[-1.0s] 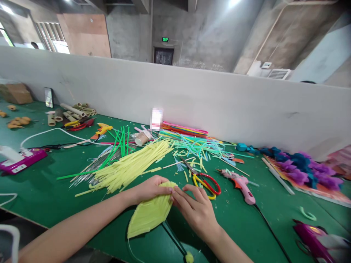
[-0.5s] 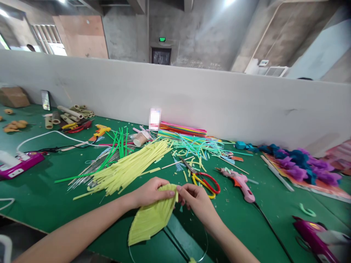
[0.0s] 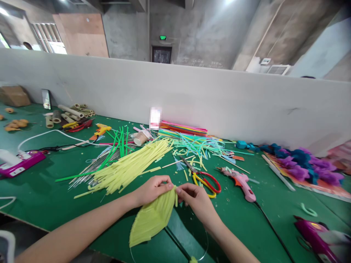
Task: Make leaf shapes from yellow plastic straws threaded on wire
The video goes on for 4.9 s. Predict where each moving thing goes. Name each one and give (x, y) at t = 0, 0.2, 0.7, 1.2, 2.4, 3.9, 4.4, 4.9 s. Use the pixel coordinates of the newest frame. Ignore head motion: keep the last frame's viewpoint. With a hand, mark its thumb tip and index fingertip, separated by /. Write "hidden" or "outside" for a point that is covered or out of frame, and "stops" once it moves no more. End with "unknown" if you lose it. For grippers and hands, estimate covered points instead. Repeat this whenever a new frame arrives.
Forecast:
yellow straw leaf on wire frame: (154, 218) (154, 218) (154, 218) (154, 218) (153, 218) (154, 217) (151, 215) (154, 210)
left hand: (175, 185)/(170, 192) (175, 187)/(170, 193) (175, 186)/(170, 192) (175, 186)/(170, 192) (175, 187)/(170, 193) (176, 203)/(172, 197) (174, 210)/(174, 197) (176, 197)/(176, 188)
right hand: (176, 188)/(175, 193) (176, 189)/(175, 195) (181, 182)/(177, 196) (179, 187)/(179, 195) (177, 187)/(177, 195) (177, 187)/(177, 195) (176, 188)/(176, 196) (170, 204)/(176, 203)

